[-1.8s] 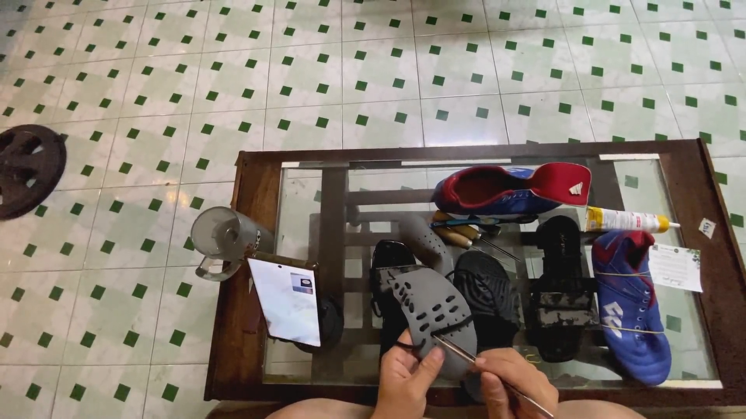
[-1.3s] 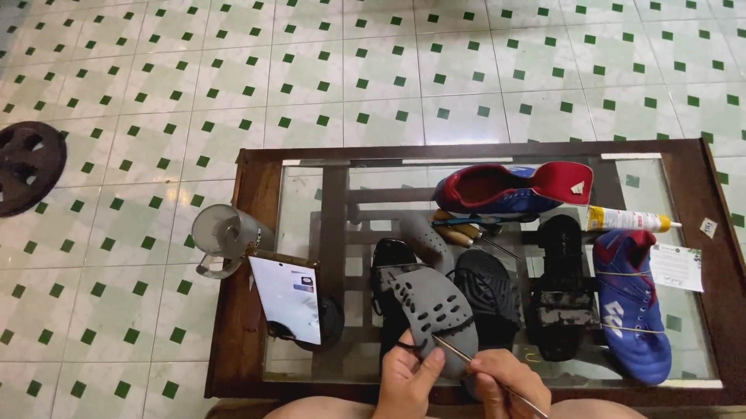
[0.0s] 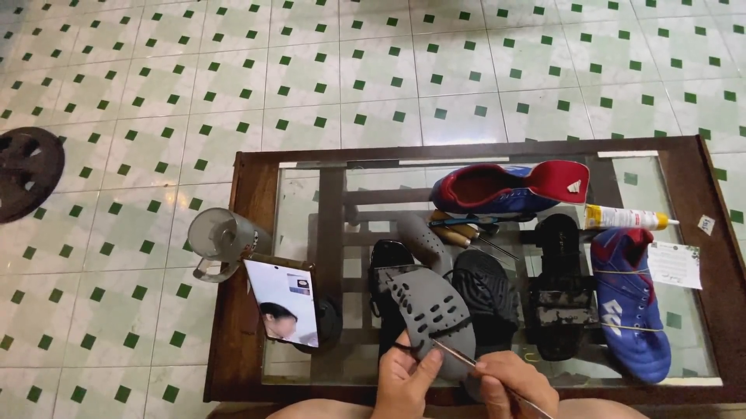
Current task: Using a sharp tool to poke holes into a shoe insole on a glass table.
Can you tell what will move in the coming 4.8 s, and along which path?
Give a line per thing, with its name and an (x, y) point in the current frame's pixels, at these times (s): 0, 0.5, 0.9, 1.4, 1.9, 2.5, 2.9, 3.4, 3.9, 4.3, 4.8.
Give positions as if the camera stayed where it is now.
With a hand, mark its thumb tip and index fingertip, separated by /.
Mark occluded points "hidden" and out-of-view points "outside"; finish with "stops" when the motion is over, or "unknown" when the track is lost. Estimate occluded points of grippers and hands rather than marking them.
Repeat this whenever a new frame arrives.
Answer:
gray perforated insole: (435, 314) (435, 314) (436, 313) (445, 333) (542, 406) (419, 329) (425, 323) (422, 331) (469, 325) (467, 328) (492, 356)
metal tweezers: (492, 377) (489, 374) (485, 375) (587, 333) (489, 334) (570, 303) (624, 312) (713, 297) (587, 320) (500, 336) (596, 293)
black cord: (427, 336) (427, 335) (430, 336) (443, 350) (467, 345) (464, 340) (487, 337) (516, 322) (456, 360) (463, 346) (436, 349)
left hand: (438, 347)/(435, 318) (438, 347)/(438, 319) (440, 346)/(442, 318) (433, 347)/(438, 321) outside (390, 342)/(391, 346) (409, 326)/(422, 321) (403, 341)/(408, 345) (446, 373)/(454, 364) (454, 378)/(452, 384) (466, 385)/(477, 372)
right hand: (491, 371)/(475, 364) (489, 370)/(472, 364) (477, 367)/(466, 365) (585, 326)/(555, 350) (487, 332)/(461, 329) (546, 327)/(530, 293) (578, 316)/(595, 266) (658, 287)/(652, 260) (456, 380)/(464, 350) (481, 340)/(481, 336) (560, 290)/(541, 282)

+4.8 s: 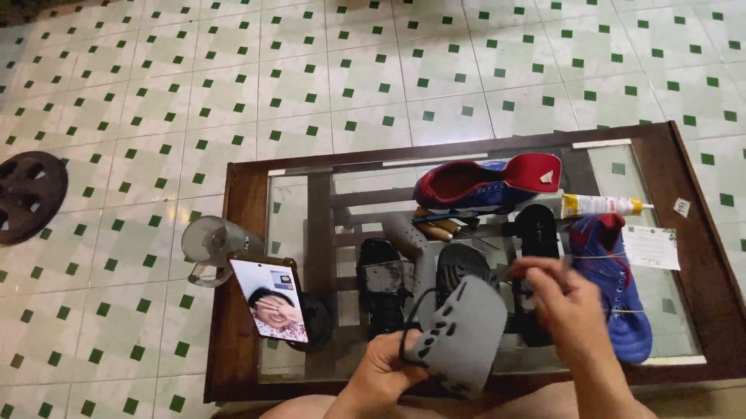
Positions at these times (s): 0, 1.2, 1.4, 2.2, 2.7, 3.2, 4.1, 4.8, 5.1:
gray perforated insole: (464, 335) (448, 333) (446, 337) (449, 342) (445, 346) (447, 341) (428, 306) (426, 304) (419, 304)
metal tweezers: (564, 274) (499, 290) (484, 296) (495, 308) hidden hidden hidden (563, 306) (515, 325)
black cord: (413, 332) (414, 336) (417, 340) (437, 321) (437, 318) (436, 320) (440, 334) (431, 328) (422, 327)
left hand: (441, 364)/(450, 350) (415, 342)/(433, 337) (425, 354)/(443, 340) (435, 358)/(425, 361) (433, 352)/(422, 357) (433, 356)/(418, 360) (413, 316)/(406, 329) (421, 331)/(421, 305) (409, 325)/(411, 304)
right hand: (531, 273)/(514, 267) (460, 315)/(478, 304) (444, 322)/(480, 315) (469, 314)/(471, 324) (459, 328)/(457, 317) (471, 324)/(461, 308) (455, 345)/(460, 344) (571, 268)/(524, 272) (574, 301)/(518, 322)

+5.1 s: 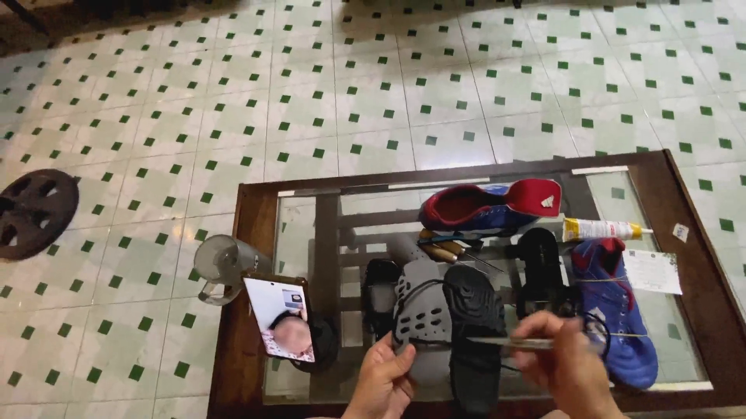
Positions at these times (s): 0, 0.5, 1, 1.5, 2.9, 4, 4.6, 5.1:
metal tweezers: (519, 342) (457, 371) (454, 373) (453, 373) (461, 372) stops
left hand: (414, 341)/(416, 320) (398, 331)/(412, 303) (400, 338)/(413, 312) (412, 341)/(410, 313) (417, 340)/(419, 316) (428, 351)/(426, 329) (421, 346)/(416, 330) (421, 348)/(417, 323)
right hand: (577, 318)/(521, 339) (461, 368)/(447, 364) (454, 374)/(442, 359) (454, 373)/(440, 366) (454, 367)/(442, 359) (461, 369)/(448, 362) stops

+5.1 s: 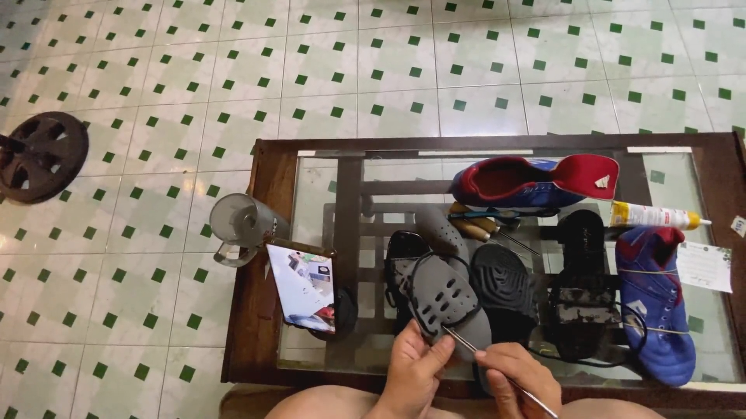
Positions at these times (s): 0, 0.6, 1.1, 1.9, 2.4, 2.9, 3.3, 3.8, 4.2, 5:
left hand: (450, 335)/(446, 308) (447, 329)/(443, 309) (448, 331)/(445, 313) (448, 330)/(442, 318) (447, 332)/(439, 326) (441, 329)/(434, 321) (445, 330)/(435, 321) (447, 333)/(444, 309) stops

